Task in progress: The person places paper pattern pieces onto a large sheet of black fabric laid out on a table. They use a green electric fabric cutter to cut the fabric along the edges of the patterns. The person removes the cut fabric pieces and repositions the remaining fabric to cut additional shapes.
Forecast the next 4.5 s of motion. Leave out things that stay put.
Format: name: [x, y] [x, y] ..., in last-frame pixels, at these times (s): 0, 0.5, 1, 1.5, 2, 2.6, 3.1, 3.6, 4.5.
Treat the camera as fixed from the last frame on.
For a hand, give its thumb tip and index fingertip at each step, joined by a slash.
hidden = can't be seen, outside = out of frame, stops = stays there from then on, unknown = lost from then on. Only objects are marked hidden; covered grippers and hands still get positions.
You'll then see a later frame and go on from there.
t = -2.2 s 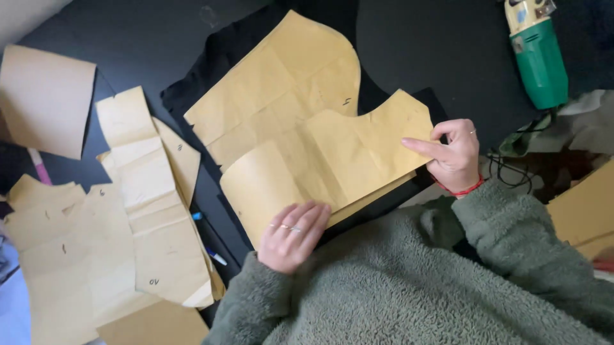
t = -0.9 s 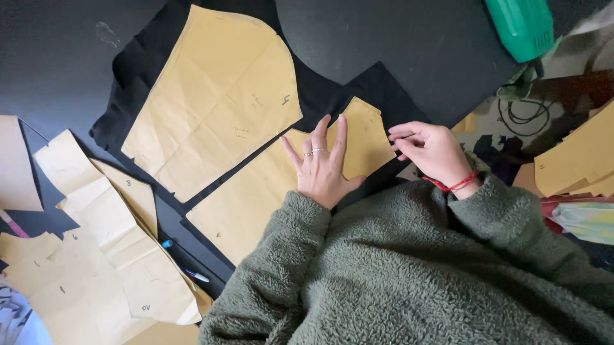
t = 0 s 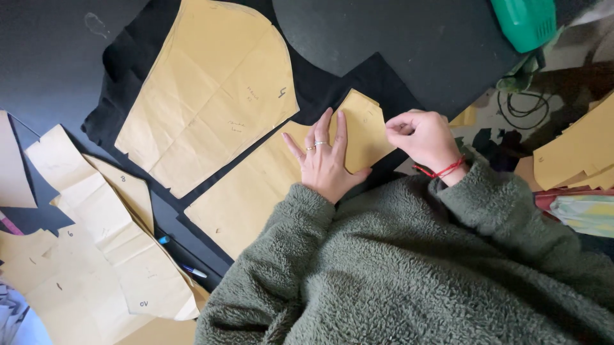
tan paper bodice pattern: [280, 174] [280, 174] [280, 174] [280, 174] [280, 174] [264, 189] [369, 200] [599, 149] outside
green electric fabric cutter: [524, 16] [524, 16] [524, 16] [524, 16] [524, 16] [524, 16] [524, 16] [524, 16] outside
small orange tailor's chalk: [387, 127] [388, 116] [383, 108] [374, 105] [391, 144] [400, 106] [407, 74] stops
left hand: [369, 174]/[339, 111] [375, 170]/[361, 109] [375, 168]/[371, 115] [375, 169]/[370, 114] [376, 168]/[370, 115] [327, 176]/[331, 142] [352, 193]/[316, 141] [408, 176]/[410, 169] [407, 179]/[407, 170]
right hand: [388, 132]/[389, 128] [389, 118]/[393, 114] [385, 108]/[390, 105] [376, 105]/[382, 104] [392, 142]/[397, 140] [409, 105]/[412, 88] [415, 240]/[413, 204] [578, 199]/[586, 195] outside

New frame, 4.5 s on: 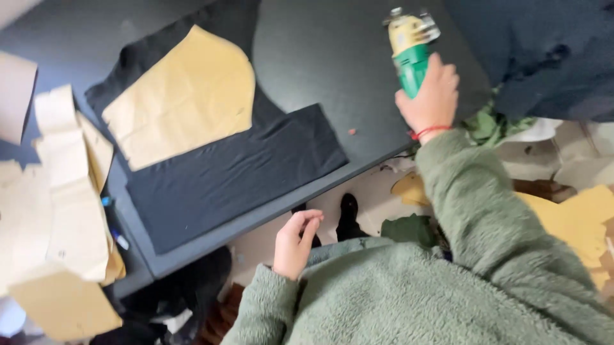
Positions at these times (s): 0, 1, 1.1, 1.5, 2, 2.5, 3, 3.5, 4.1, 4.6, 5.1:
green electric fabric cutter: [413, 56] [263, 226] [266, 224] [248, 218] [225, 208] [213, 197] [242, 185] [246, 170] [237, 160] [269, 115] [236, 137]
left hand: [316, 222]/[320, 214] [303, 209]/[298, 187] [303, 208]/[299, 188] [304, 209]/[301, 190] [304, 211]/[301, 191] [295, 209]/[295, 191] [289, 178]/[285, 161] [297, 179]/[293, 162] [298, 175]/[293, 163] [302, 176]/[296, 160] [304, 176]/[297, 160]
right hand: [403, 94]/[435, 55] [332, 230]/[340, 209] [334, 227]/[345, 208] [327, 223]/[337, 203] [311, 204]/[324, 197] [304, 187]/[316, 187] [332, 184]/[338, 165] [331, 167]/[334, 145] [318, 151]/[320, 132] [352, 96]/[334, 78] [322, 113]/[305, 97]

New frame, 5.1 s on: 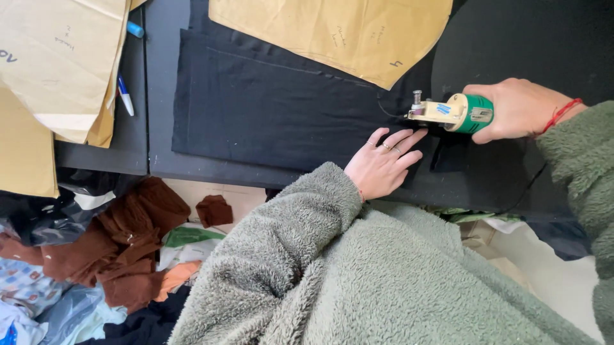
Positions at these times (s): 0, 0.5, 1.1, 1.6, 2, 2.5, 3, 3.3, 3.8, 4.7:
green electric fabric cutter: [462, 113] [436, 117] [422, 116] [429, 76] [414, 70] [383, 62] [345, 52] [324, 45] [312, 37] [257, 27]
left hand: [404, 172]/[415, 155] [404, 169]/[415, 155] [404, 169]/[421, 156] [344, 133]/[356, 112] [349, 133]/[360, 110] [347, 129]/[356, 106] [343, 123]/[350, 101] [341, 132]/[353, 119] [249, 104]/[238, 80] [260, 111]/[245, 81]
right hand: [477, 141]/[467, 107] [443, 146]/[439, 113] [414, 138]/[417, 111] [442, 106]/[434, 69] [429, 99]/[414, 55] [400, 90]/[385, 51] [361, 79]/[346, 38] [340, 74]/[324, 34] [327, 68]/[314, 31] [273, 57]/[264, 20]

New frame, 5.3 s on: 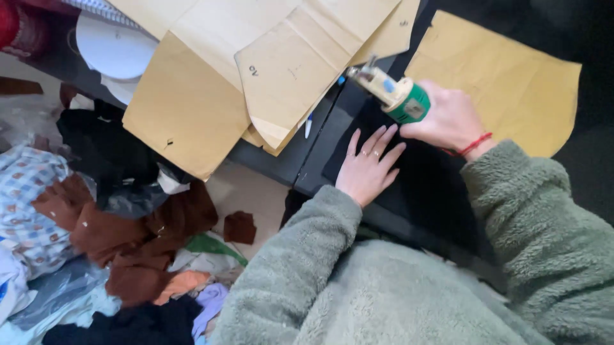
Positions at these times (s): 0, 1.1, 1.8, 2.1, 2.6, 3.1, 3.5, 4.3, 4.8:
green electric fabric cutter: [403, 100] [337, 252] [351, 221] [361, 205] [370, 181] [371, 174] [426, 237] [560, 272] [552, 265]
black fabric bodice piece: [422, 192] [422, 192] [422, 192] [422, 192] [422, 192] [422, 192] [422, 192] [422, 192] [500, 210]
narrow black fabric scrap: hidden hidden [365, 168] [367, 169] [363, 173] [323, 201] hidden hidden hidden
left hand: [394, 170]/[399, 145] [337, 203]/[339, 197] [334, 205]/[338, 200] [332, 203]/[339, 200] [331, 204]/[338, 201] [298, 225]/[300, 222] [115, 188]/[104, 184] [368, 130]/[358, 124] [375, 125]/[367, 122]
right hand: [405, 124]/[409, 91] [331, 252]/[343, 250] [350, 220]/[360, 218] [361, 204]/[370, 203] [371, 180]/[378, 182] [374, 170]/[385, 167] [425, 239]/[419, 236] [528, 276]/[541, 280] [528, 267]/[530, 270]

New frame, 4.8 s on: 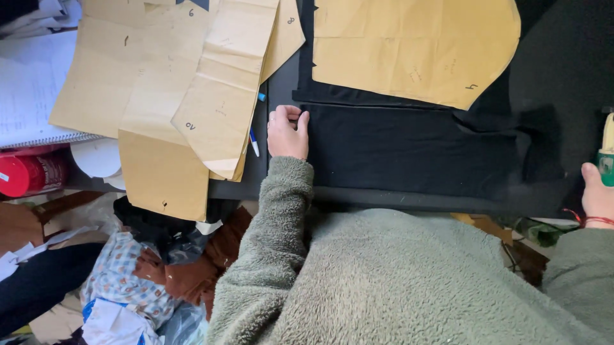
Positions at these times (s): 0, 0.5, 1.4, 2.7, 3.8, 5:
green electric fabric cutter: [606, 161] [601, 167] [600, 171] outside stops
black fabric bodice piece: [408, 150] [404, 141] [409, 144] [413, 155] [449, 4] [414, 163]
left hand: [306, 113]/[297, 114] [309, 112]/[301, 109] [312, 110]/[303, 108] [349, 158]/[348, 157] outside [306, 131]/[306, 130]
right hand: [586, 172]/[594, 174] [585, 178]/[593, 180] [584, 181]/[591, 180] [425, 167]/[443, 132] unknown

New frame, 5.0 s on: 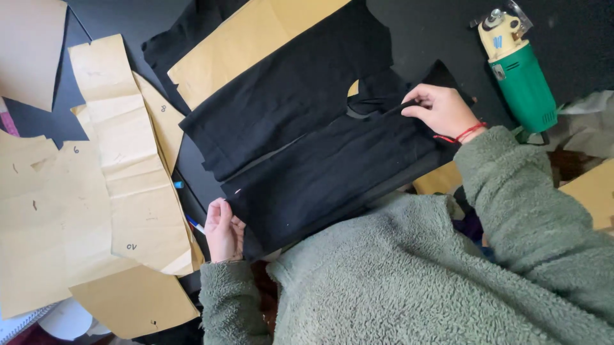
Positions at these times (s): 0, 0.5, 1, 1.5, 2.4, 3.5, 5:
green electric fabric cutter: [518, 75] [518, 75] [510, 60] [499, 203] [428, 235] [404, 224] [399, 198]
black fabric bodice piece: [331, 172] [336, 170] [292, 187] [284, 218] [303, 195] stops
left hand: [222, 202]/[222, 202] [225, 206]/[216, 202] [222, 249]/[197, 245] [388, 209]/[360, 159] [367, 216]/[379, 198] [361, 213]/[371, 197] [367, 166]/[375, 143]
right hand: [406, 112]/[405, 105] [436, 95]/[442, 84] [491, 89]/[529, 63] [516, 200]/[480, 175] [420, 248]/[427, 221] [393, 226]/[404, 212] [394, 193]/[402, 192]

